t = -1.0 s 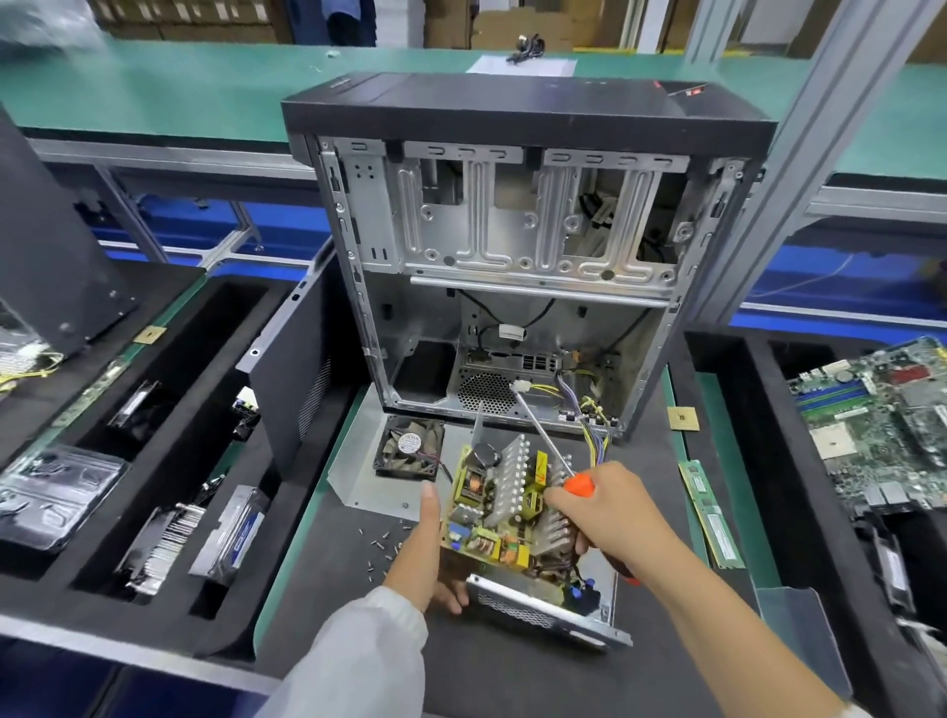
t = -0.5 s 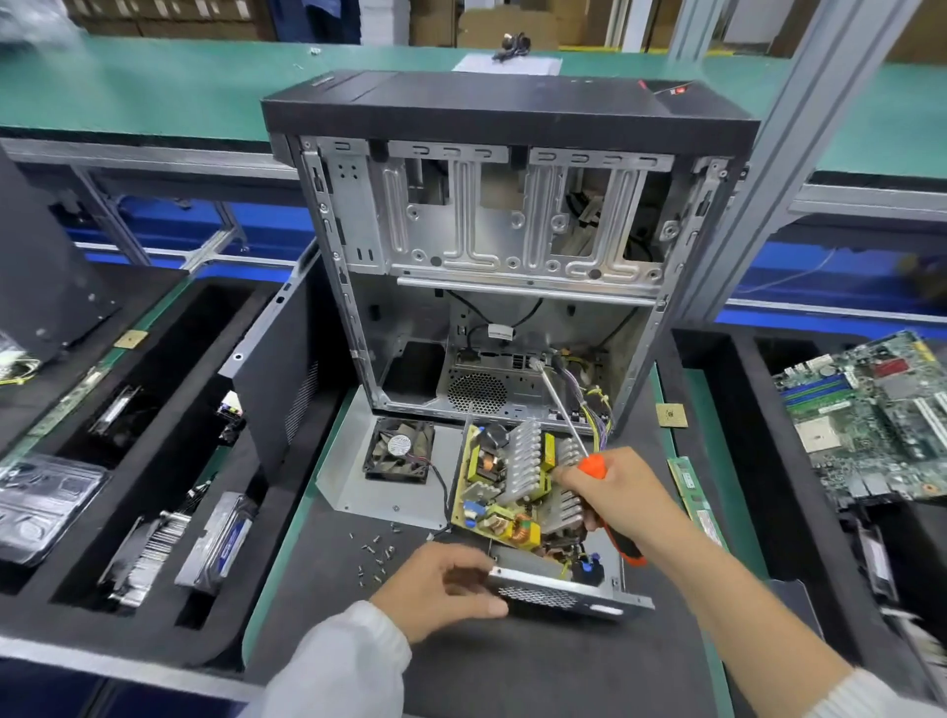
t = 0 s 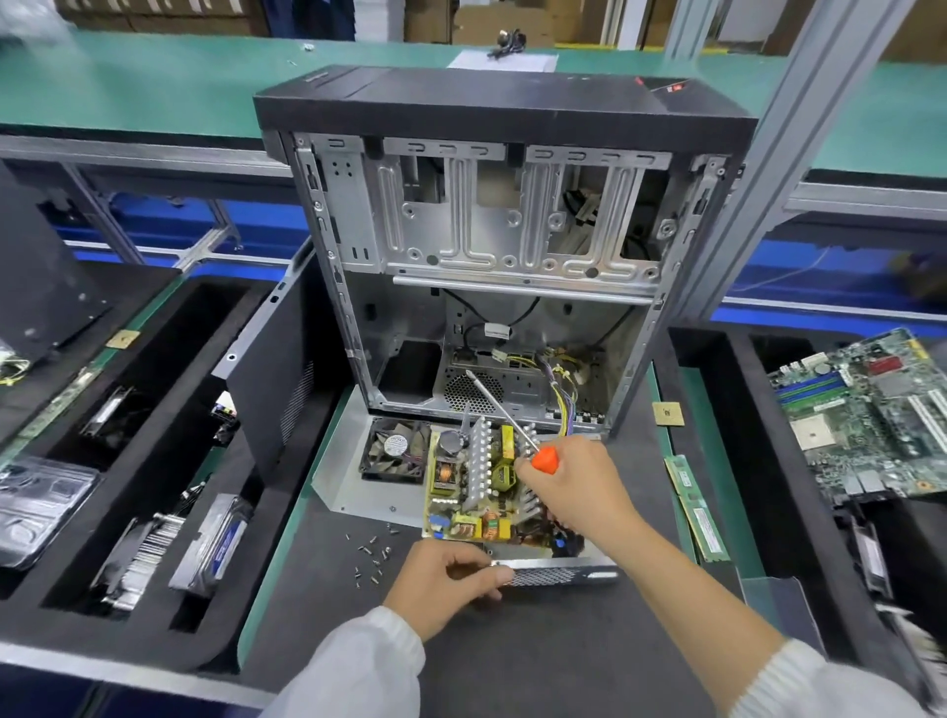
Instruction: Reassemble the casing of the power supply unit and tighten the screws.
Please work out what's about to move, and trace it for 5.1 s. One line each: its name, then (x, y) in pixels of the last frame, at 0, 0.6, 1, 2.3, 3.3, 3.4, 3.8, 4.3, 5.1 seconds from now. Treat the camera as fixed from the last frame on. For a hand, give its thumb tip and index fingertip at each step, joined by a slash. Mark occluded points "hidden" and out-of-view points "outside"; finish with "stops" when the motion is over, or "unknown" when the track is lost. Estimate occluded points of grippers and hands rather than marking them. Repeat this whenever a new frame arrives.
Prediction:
orange-handled screwdriver: (545, 459) (633, 443) (722, 458) (693, 590) (650, 432) (622, 434) (613, 449) (705, 470) (550, 472)
yellow power supply circuit board with wires: (491, 486) (596, 508) (684, 528) (643, 628) (572, 628) (572, 624) (573, 626) (573, 631) (552, 614)
perforated metal power supply casing base: (525, 545) (519, 512) (526, 511) (549, 478) (543, 483) stops
left hand: (509, 571)/(508, 583) (470, 555)/(475, 567) (518, 586)/(509, 551) (555, 518)/(561, 510) (534, 579)/(508, 572) (533, 579)/(507, 579) (533, 580)/(508, 581) (530, 582)/(499, 590) (497, 548)/(483, 548)
right hand: (521, 458)/(552, 482) (603, 463)/(649, 469) (686, 480)/(747, 500) (664, 587)/(710, 619) (604, 423)/(648, 459) (570, 445)/(633, 460) (572, 467)/(616, 467) (668, 448)/(703, 488) (540, 492)/(550, 488)

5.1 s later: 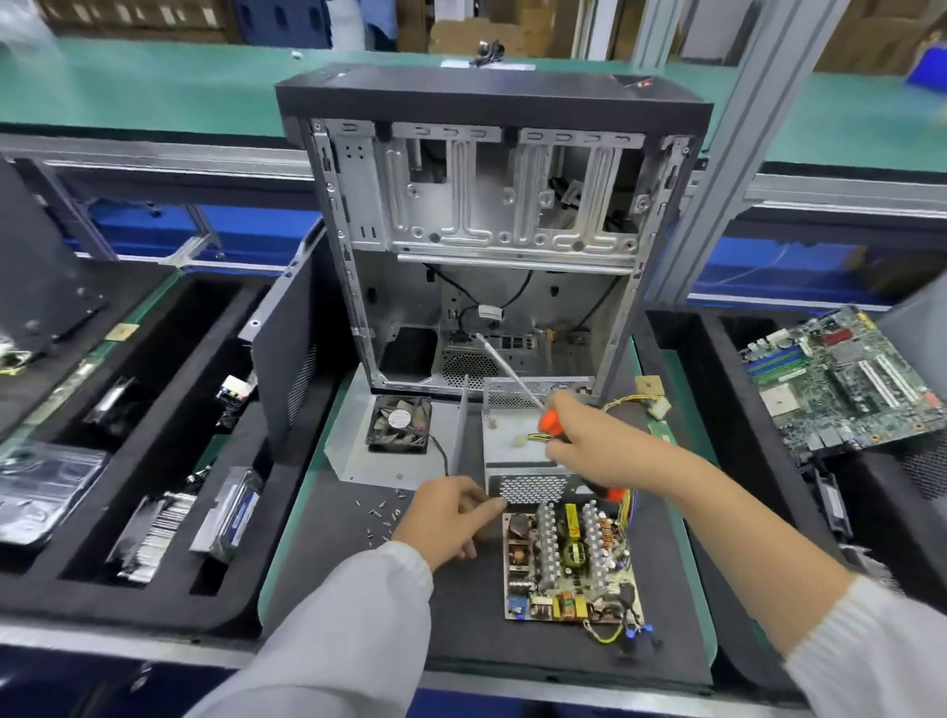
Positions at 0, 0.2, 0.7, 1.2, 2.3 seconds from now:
orange-handled screwdriver: (550, 422) (463, 450) (277, 480) (136, 447) outside
left hand: (503, 499)/(490, 502) (453, 491)/(460, 472) (315, 505)/(326, 479) (164, 453)/(181, 461) outside
right hand: (542, 441)/(551, 436) (447, 469)/(453, 449) (281, 500)/(259, 479) (155, 452)/(147, 459) outside

